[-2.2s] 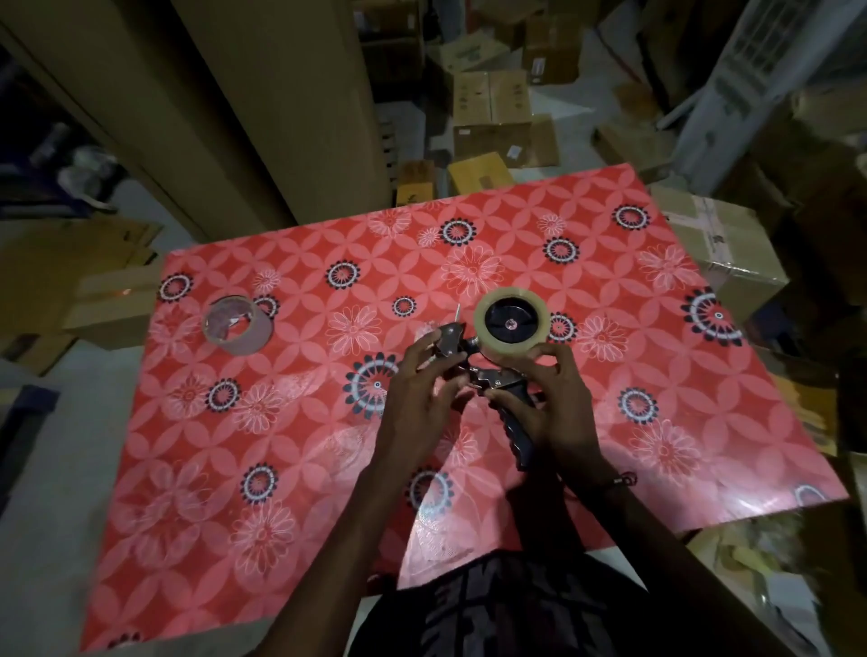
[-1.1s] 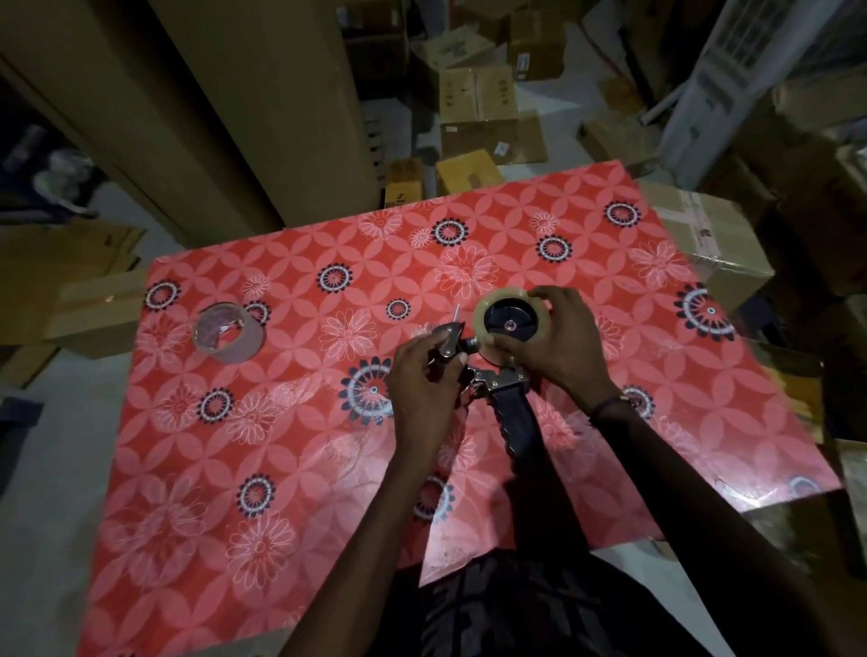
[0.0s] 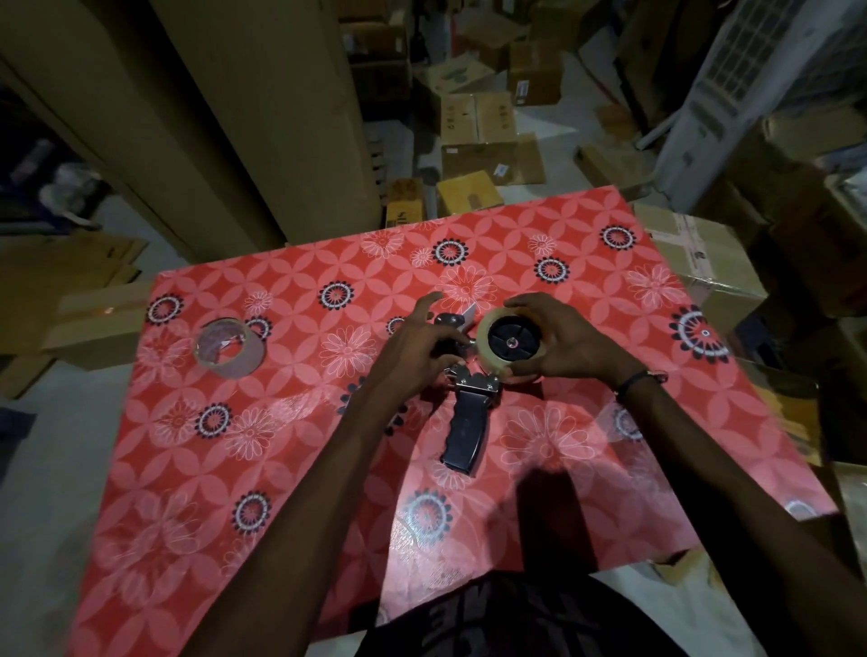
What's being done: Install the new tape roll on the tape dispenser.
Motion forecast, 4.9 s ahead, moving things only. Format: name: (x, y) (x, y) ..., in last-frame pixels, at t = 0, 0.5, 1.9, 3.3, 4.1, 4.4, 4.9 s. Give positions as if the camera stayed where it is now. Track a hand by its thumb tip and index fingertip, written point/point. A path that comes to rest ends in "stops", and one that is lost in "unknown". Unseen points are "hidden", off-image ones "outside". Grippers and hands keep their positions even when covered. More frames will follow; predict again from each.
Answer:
black tape dispenser with clear tape roll: (484, 367) (481, 367) (485, 372) (458, 374) stops
left hand: (459, 363)/(463, 343) (462, 360)/(454, 356) (444, 383)/(439, 381) (414, 415)/(406, 413) (414, 419)/(409, 414) (414, 420)/(410, 415) (405, 416)/(407, 410)
right hand: (507, 377)/(509, 309) (486, 369)/(503, 312) (511, 378)/(500, 317) (505, 427)/(481, 382) (482, 420)/(486, 373) (467, 424)/(485, 364) (485, 402)/(498, 356)

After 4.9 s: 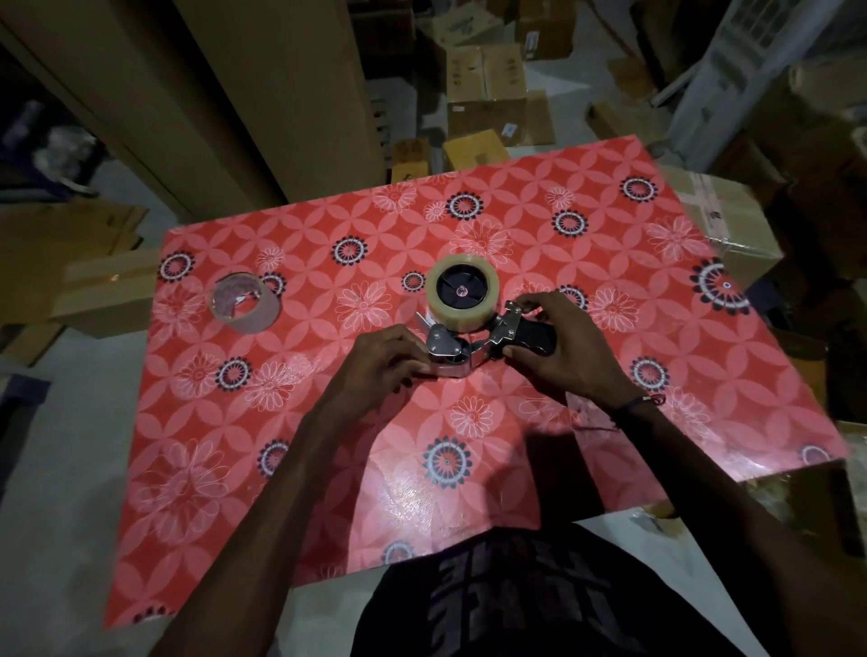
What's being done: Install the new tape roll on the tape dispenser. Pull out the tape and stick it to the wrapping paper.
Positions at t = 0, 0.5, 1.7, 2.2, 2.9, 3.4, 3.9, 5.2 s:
black tape dispenser with clear tape roll: (474, 325) (475, 323) (532, 292) (548, 300) (579, 350) (580, 373) (581, 374) (630, 439)
left hand: (425, 366)/(427, 361) (473, 372)/(436, 340) (508, 351)/(477, 310) (516, 361)/(491, 316) (552, 398)/(525, 361) (543, 425)/(510, 373) (533, 425)/(499, 372) (534, 427)/(503, 382)
right hand: (505, 350)/(518, 307) (505, 332)/(515, 314) (543, 332)/(568, 303) (556, 325)/(586, 305) (589, 409)/(621, 373) (577, 422)/(622, 349) (572, 419)/(629, 350) (619, 490)/(683, 423)

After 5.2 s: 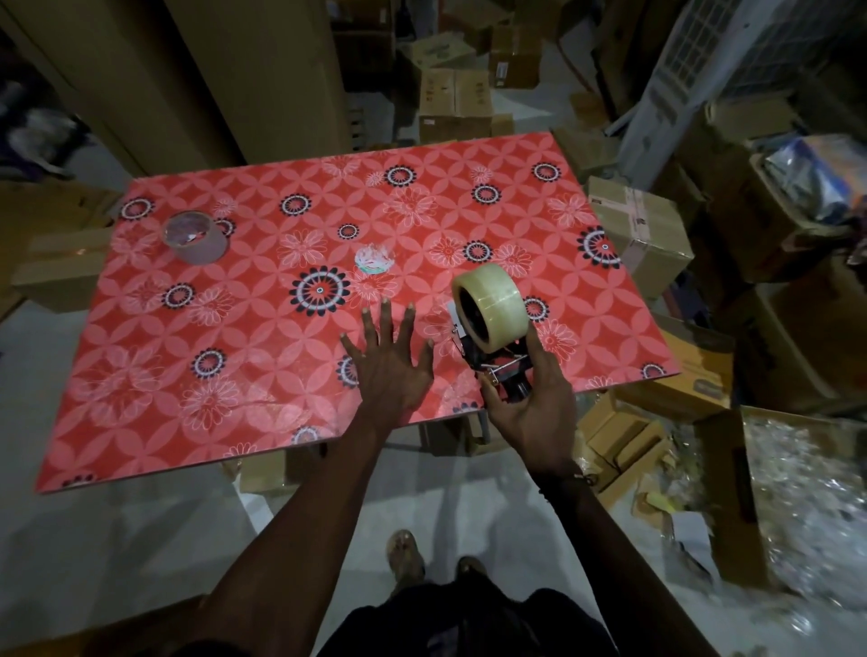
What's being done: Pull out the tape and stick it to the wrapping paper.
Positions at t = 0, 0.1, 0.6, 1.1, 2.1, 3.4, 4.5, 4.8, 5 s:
black tape dispenser with clear tape roll: (493, 333) (492, 333) (491, 332) (528, 390) (552, 427) (554, 348) (406, 205) stops
left hand: (431, 340)/(410, 306) (434, 347)/(415, 314) (436, 358)/(420, 330) (437, 358)/(420, 332) (436, 360)/(419, 332) (422, 374)/(407, 344) (318, 265)/(308, 247) stops
right hand: (483, 375)/(532, 320) (483, 375)/(532, 320) (484, 373)/(534, 315) (518, 439)/(570, 380) (541, 479)/(594, 422) (551, 410)/(579, 344) (422, 255)/(421, 208) (413, 256)/(418, 209) (405, 257)/(414, 213)

